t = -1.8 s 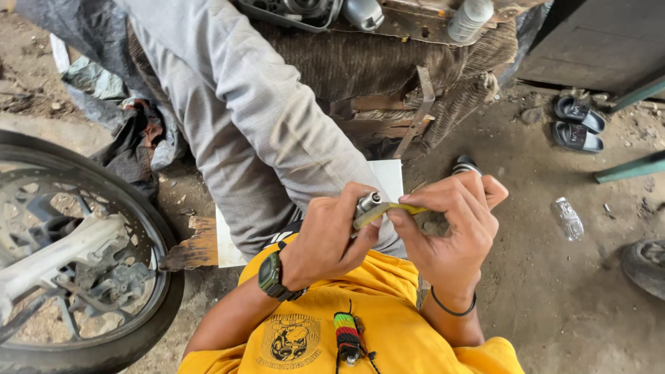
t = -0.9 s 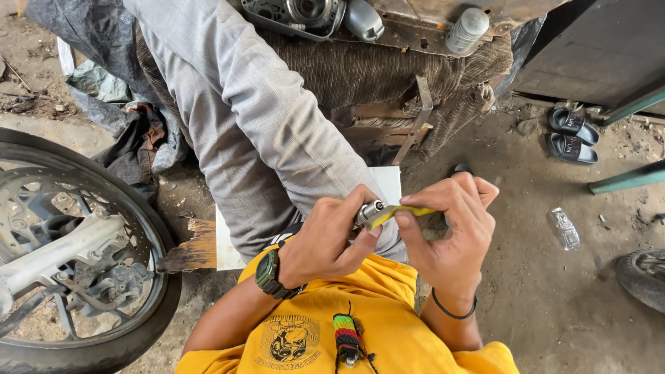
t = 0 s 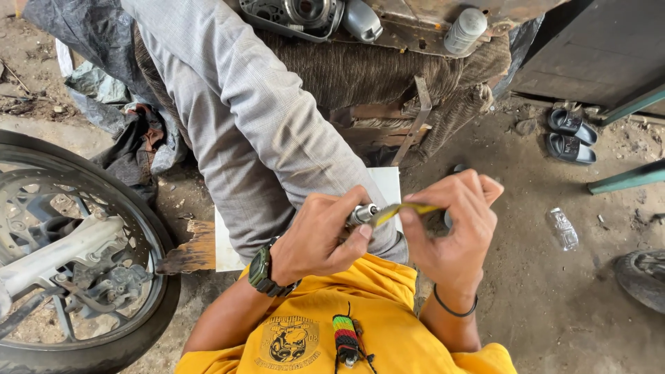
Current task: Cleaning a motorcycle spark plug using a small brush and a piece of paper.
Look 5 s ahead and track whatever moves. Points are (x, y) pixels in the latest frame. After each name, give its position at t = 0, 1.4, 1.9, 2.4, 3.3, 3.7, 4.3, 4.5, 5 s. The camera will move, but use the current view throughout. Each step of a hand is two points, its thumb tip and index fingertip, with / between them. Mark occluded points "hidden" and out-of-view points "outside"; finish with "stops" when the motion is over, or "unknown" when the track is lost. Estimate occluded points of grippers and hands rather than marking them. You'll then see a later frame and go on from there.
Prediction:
metal spark plug: (362, 214) (359, 205) (360, 204) (358, 202) (355, 199) (358, 195) (353, 188) stops
left hand: (369, 227)/(363, 220) (372, 218)/(364, 214) (372, 215)/(366, 211) (371, 209)/(362, 203) (367, 207)/(362, 197) (367, 205)/(368, 190) (361, 195)/(354, 184) (365, 198)/(358, 183) (363, 196)/(362, 178)

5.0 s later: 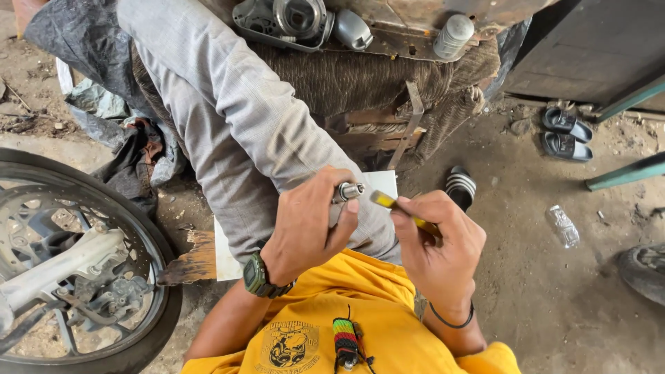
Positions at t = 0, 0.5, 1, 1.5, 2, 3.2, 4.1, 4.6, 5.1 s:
metal spark plug: (348, 191) (346, 191) (340, 192) (329, 192) (329, 185) (338, 193) (338, 190) (340, 196) (335, 197)
yellow folded sandpaper strip: (403, 210) (391, 208) (386, 199) (375, 197) (378, 195) (380, 203) (385, 200) (392, 208) (371, 205)
left hand: (353, 200)/(352, 183) (344, 200)/(350, 184) (342, 200)/(350, 186) (334, 201)/(340, 184) (327, 197)/(334, 179) (346, 203)/(345, 183) (332, 193)/(347, 187) (336, 195)/(351, 198) (321, 192)/(345, 204)
right hand: (397, 215)/(403, 212) (383, 206)/(387, 210) (375, 194)/(382, 204) (369, 205)/(382, 207) (371, 201)/(384, 207) (374, 211)/(383, 206) (377, 198)/(383, 203) (386, 207)/(390, 210) (365, 207)/(371, 209)

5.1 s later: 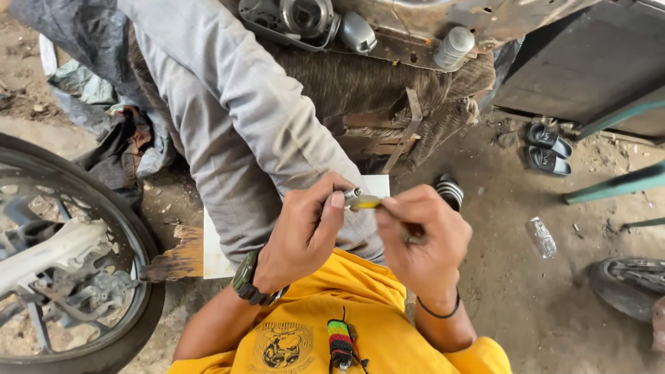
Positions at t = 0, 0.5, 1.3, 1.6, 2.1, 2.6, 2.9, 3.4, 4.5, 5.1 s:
metal spark plug: (348, 194) (350, 194) (346, 199) (340, 195) (349, 192) (348, 190) (356, 196) (363, 201) (362, 199) (371, 207)
yellow folded sandpaper strip: (382, 205) (379, 195) (406, 204) (386, 203) (387, 202) (393, 183) (379, 191) (382, 196) (386, 188) (386, 205)
left hand: (336, 188)/(356, 202) (339, 192)/(362, 210) (332, 194)/(352, 201) (339, 197)/(353, 196) (345, 194)/(364, 195) (336, 186)/(355, 206) (344, 191)/(364, 215) (352, 188)/(368, 216) (353, 184)/(368, 215) (362, 190)/(374, 226)
right hand: (376, 207)/(382, 209) (375, 196)/(379, 192) (399, 202)/(396, 198) (376, 200)/(373, 197) (381, 201)/(377, 196) (387, 185)/(387, 185) (378, 195)/(379, 190) (384, 199)/(383, 193) (392, 192)/(395, 188) (389, 206)/(392, 203)

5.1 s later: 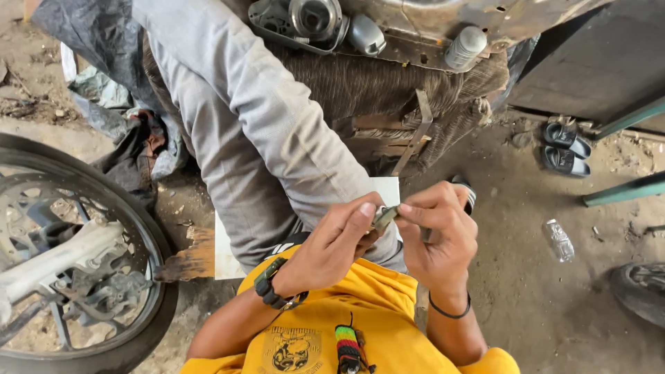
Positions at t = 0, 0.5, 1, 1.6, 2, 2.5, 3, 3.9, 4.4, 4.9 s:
metal spark plug: (377, 215) (362, 209) (358, 208) (366, 212) (358, 210) (335, 169) (270, 166) hidden hidden (183, 119)
yellow folded sandpaper strip: (393, 213) (387, 211) (381, 198) (385, 215) (373, 208) (422, 67) (403, 22) stops
left hand: (367, 199)/(380, 235) (350, 194)/(369, 224) (346, 193)/(364, 225) (350, 197)/(372, 230) (341, 192)/(363, 225) (323, 158)/(346, 186) (266, 155)/(289, 176) unknown
right hand: (395, 215)/(398, 211) (389, 212)/(391, 210) (385, 201)/(389, 195) (387, 217)/(390, 212) (377, 207)/(381, 205) (414, 66)/(413, 55) outside outside outside outside

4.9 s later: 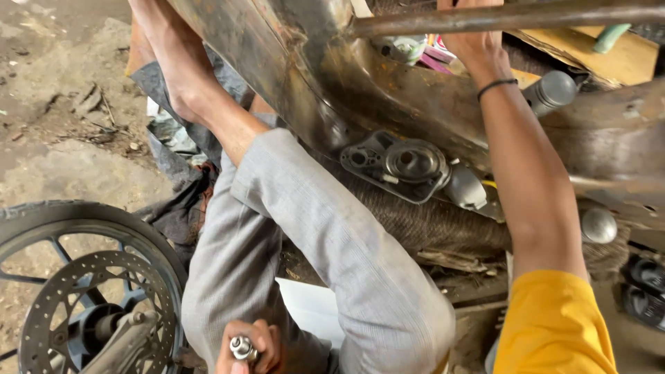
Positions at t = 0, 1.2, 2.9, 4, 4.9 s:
metal spark plug: (242, 348) (449, 318) (391, 161) outside outside
small printed silver-green cup: (403, 47) hidden (461, 107) outside outside
thin wire strand: hidden (517, 333) hidden outside outside
left hand: (241, 363)/(263, 348) (465, 314)/(455, 313) (417, 163)/(407, 166) outside outside
right hand: outside (595, 355)/(556, 329) (472, 96)/(490, 97) outside outside

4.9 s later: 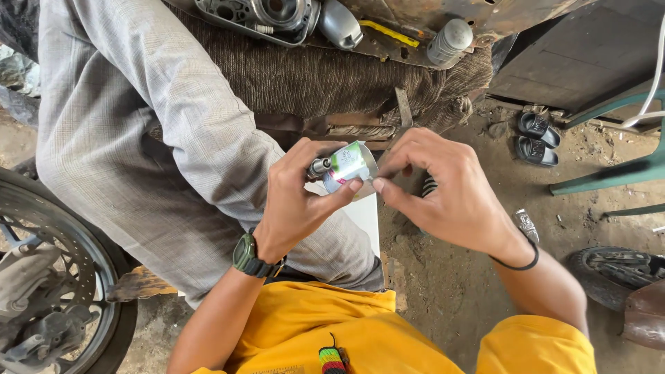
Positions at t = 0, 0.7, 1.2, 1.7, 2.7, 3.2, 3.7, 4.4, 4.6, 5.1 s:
metal spark plug: (319, 167) (328, 178) (327, 188) (336, 197) (265, 165) (233, 167) (222, 174) (333, 262) (333, 263) (324, 268)
small printed silver-green cup: (350, 170) (353, 195) (348, 177) (360, 174) (330, 145) hidden hidden hidden hidden hidden
thin wire strand: (378, 175) (380, 162) (377, 171) (377, 169) hidden hidden hidden (379, 241) (378, 247) (380, 258)
left hand: (359, 180)/(344, 149) (363, 193)/(347, 186) (366, 186)/(352, 161) (365, 180)/(357, 175) (292, 140)/(285, 122) (232, 168)/(243, 166) (218, 178)/(239, 174) (369, 254)/(367, 236) (369, 251)/(372, 243) (363, 250)/(365, 244)
right hand: (373, 182)/(383, 179) (383, 170)/(390, 160) (385, 175)/(395, 167) (383, 168)/(389, 165) (346, 174)/(348, 173) unknown

